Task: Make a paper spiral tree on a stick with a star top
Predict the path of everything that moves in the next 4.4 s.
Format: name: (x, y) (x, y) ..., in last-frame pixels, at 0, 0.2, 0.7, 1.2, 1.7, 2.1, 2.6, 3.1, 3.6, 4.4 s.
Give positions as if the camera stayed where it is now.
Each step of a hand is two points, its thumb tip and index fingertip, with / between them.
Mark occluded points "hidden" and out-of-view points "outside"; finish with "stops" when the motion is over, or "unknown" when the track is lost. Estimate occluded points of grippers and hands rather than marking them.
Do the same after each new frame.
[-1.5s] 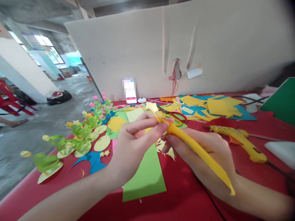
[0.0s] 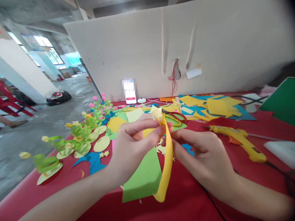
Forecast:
long yellow paper strip: (168, 161) (162, 153) (180, 166) (190, 175) (198, 163) (201, 157) (196, 164) (212, 160) (215, 161) (201, 160)
left hand: (164, 127)/(170, 129) (161, 127)/(174, 129) (167, 127)/(174, 127) (174, 133)/(168, 134) (173, 130)/(162, 135) (168, 125)/(171, 128) (169, 126)/(178, 128) (171, 128)/(178, 127) (165, 123)/(172, 125) (167, 126)/(173, 132)
right hand: (169, 142)/(172, 157) (168, 141)/(165, 150) (166, 141)/(162, 152) (163, 145)/(160, 144) (163, 144)/(163, 152) (166, 140)/(167, 153) (169, 142)/(161, 143) (172, 137)/(167, 145) (171, 138)/(167, 146) (167, 142)/(167, 155)

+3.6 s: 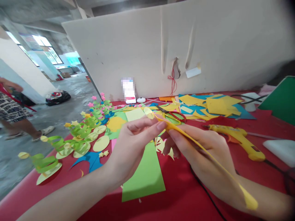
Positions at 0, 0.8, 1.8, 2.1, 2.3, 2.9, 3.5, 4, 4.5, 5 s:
yellow stick with paper star top: (159, 120) (161, 122) (159, 124) (160, 126) (162, 125) (162, 122) (157, 121) (157, 116) (157, 114) (171, 119)
long yellow paper strip: (214, 160) (200, 159) (205, 169) (204, 166) (206, 161) (209, 151) (203, 154) (197, 145) (147, 147) (160, 146)
left hand: (164, 123)/(171, 125) (166, 125)/(172, 131) (169, 131)/(169, 140) (172, 132)/(170, 136) (169, 131)/(175, 135) (167, 131)/(181, 135) (169, 129)/(182, 133) (164, 120)/(174, 122) (157, 117)/(164, 112) (164, 123)/(166, 121)
right hand: (170, 137)/(166, 145) (166, 141)/(166, 155) (164, 143)/(164, 158) (165, 142)/(163, 158) (167, 143)/(164, 159) (163, 136)/(162, 167) (165, 141)/(164, 169) (161, 143)/(163, 161) (169, 120)/(164, 122) (166, 129)/(168, 132)

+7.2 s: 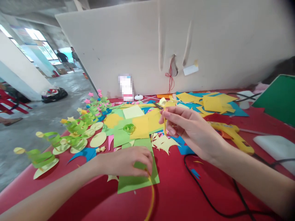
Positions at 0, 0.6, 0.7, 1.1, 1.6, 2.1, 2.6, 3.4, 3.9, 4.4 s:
yellow stick with paper star top: (165, 118) (156, 121) (157, 120) (160, 115) (165, 114) (173, 108) (167, 107) (169, 105) (172, 105) (167, 106)
long yellow paper strip: (153, 193) (163, 128) (164, 128) (163, 123) (169, 121) (163, 123) (155, 125) (161, 114) (173, 109) (173, 109)
left hand: (149, 179)/(153, 179) (154, 125)/(154, 128) (155, 123)/(154, 123) (156, 118)/(152, 116) (153, 116)/(156, 113) (148, 111)/(151, 108) (159, 109)/(162, 106) (161, 104)/(171, 105) (168, 107)/(173, 114) (168, 110)/(172, 115)
right hand: (166, 111)/(165, 118) (158, 124)/(156, 128) (160, 122)/(157, 125) (161, 116)/(159, 117) (165, 115)/(164, 112) (172, 106)/(169, 105) (164, 116)/(161, 117) (164, 114)/(161, 121) (160, 122)/(166, 133) (160, 121)/(164, 131)

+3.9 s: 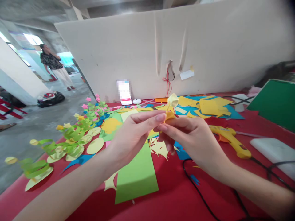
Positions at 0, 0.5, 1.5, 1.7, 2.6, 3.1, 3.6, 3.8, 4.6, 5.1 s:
yellow stick with paper star top: (169, 112) (164, 112) (154, 107) (155, 108) (151, 113) (157, 107) (154, 110) (153, 110) (156, 113) (155, 112)
long yellow paper strip: (170, 116) (170, 116) (170, 146) (180, 138) (194, 141) (201, 135) (202, 143) (199, 143) (203, 151) (191, 150)
left hand: (164, 114)/(169, 121) (164, 117)/(169, 122) (158, 109)/(159, 109) (160, 110)/(158, 112) (165, 114)/(161, 117) (162, 112)/(169, 112) (164, 116)/(168, 116) (162, 116)/(173, 114) (163, 118)/(164, 116) (161, 117)/(165, 117)
right hand: (157, 129)/(163, 140) (158, 127)/(161, 137) (167, 119)/(163, 122) (170, 119)/(159, 125) (162, 132)/(160, 134) (168, 124)/(168, 134) (166, 129)/(164, 129) (166, 132)/(165, 128) (167, 132)/(170, 133) (168, 136)/(171, 128)

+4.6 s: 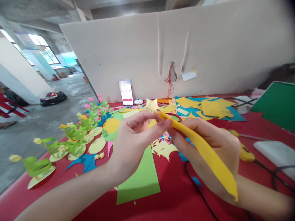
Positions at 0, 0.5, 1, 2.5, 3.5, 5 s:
yellow stick with paper star top: (160, 114) (159, 113) (157, 113) (160, 113) (151, 120) (152, 102)
long yellow paper strip: (208, 153) (196, 152) (195, 151) (206, 144) (189, 146) (174, 133)
left hand: (167, 119)/(168, 117) (165, 118)/(169, 118) (169, 117)/(170, 115) (170, 117)/(180, 118) (170, 118)/(160, 127) (160, 111)/(167, 113)
right hand: (171, 133)/(174, 134) (171, 138)/(175, 129) (171, 134)/(171, 126) (167, 132)/(165, 140) (164, 140)/(166, 146) (182, 114)/(175, 109)

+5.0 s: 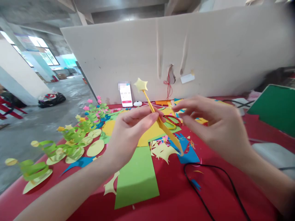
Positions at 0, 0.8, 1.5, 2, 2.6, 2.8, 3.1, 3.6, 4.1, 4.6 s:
yellow stick with paper star top: (150, 105) (179, 118) (178, 121) (178, 129) (169, 124) (171, 123) (174, 121) (174, 124) (179, 128) (174, 120)
long yellow paper strip: (171, 136) (171, 155) (182, 167) (188, 178) (181, 160) (180, 157) (179, 158) (171, 161) (174, 159) (169, 148)
left hand: (159, 114)/(165, 116) (175, 131)/(179, 128) (180, 133)/(188, 140) (182, 140)/(193, 152) (180, 137)/(176, 140) (179, 135)/(176, 137) (181, 132)/(185, 135) (180, 135)/(178, 141) (186, 146)/(187, 145) (180, 142)/(173, 138)
right hand: (180, 117)/(173, 112) (178, 120)/(178, 124) (179, 117)/(181, 121) (178, 119)/(179, 125) (172, 130)/(172, 131) (172, 127)/(173, 129) (176, 121)/(178, 125) (175, 122)/(175, 126) (181, 118)/(179, 123) (173, 123)/(173, 124)

